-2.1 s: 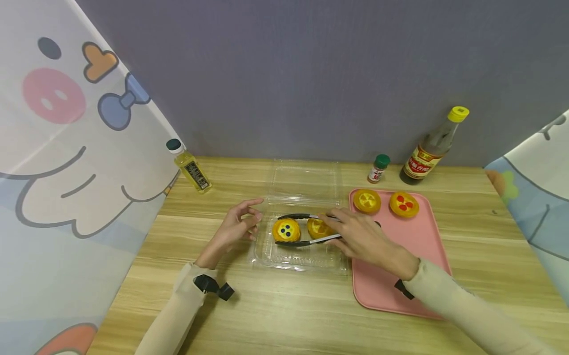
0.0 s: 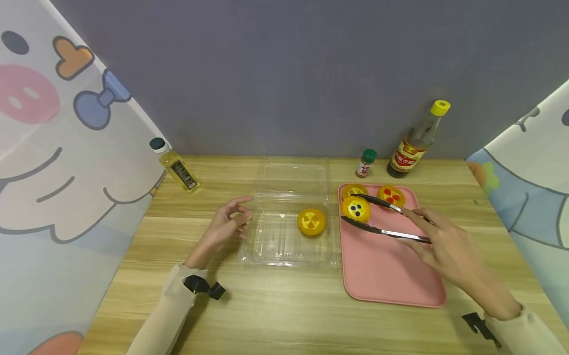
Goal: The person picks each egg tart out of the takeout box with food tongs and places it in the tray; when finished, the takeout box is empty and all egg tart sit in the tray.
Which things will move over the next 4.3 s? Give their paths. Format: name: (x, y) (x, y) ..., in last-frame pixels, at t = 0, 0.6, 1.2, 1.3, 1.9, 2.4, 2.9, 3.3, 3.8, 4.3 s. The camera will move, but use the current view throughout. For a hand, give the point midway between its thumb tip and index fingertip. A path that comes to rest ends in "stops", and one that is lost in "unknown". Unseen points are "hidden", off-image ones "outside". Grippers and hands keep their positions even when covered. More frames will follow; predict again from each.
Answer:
metal food tongs with black tips: (391, 220) (396, 234) (392, 234) (391, 232) (376, 220) (345, 222) (337, 222) (338, 224) (329, 228) (331, 227)
egg tart with blueberries: (356, 210) (362, 224) (357, 226) stops
egg tart with yellow fruit wedges: (311, 222) (311, 222) (311, 222) (311, 222) (311, 222) (311, 222) (311, 222) (311, 222) (302, 226) (299, 227)
right hand: (408, 231) (413, 246) (409, 245) (408, 242) (390, 227) (360, 230) (349, 229) (349, 229) (339, 233) (340, 233)

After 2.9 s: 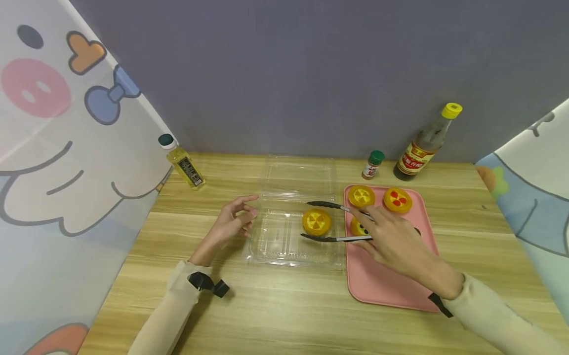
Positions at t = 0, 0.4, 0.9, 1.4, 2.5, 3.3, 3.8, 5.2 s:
metal food tongs with black tips: (343, 223) (343, 225) (335, 229) (337, 228) (335, 230) (371, 222) (403, 224) (434, 246)
egg tart with yellow fruit wedges: (317, 222) (317, 222) (307, 226) (304, 227) (304, 226) (334, 210) (369, 211) (401, 229)
right hand: (355, 230) (355, 231) (345, 234) (346, 234) (343, 236) (383, 232) (421, 237) (453, 259)

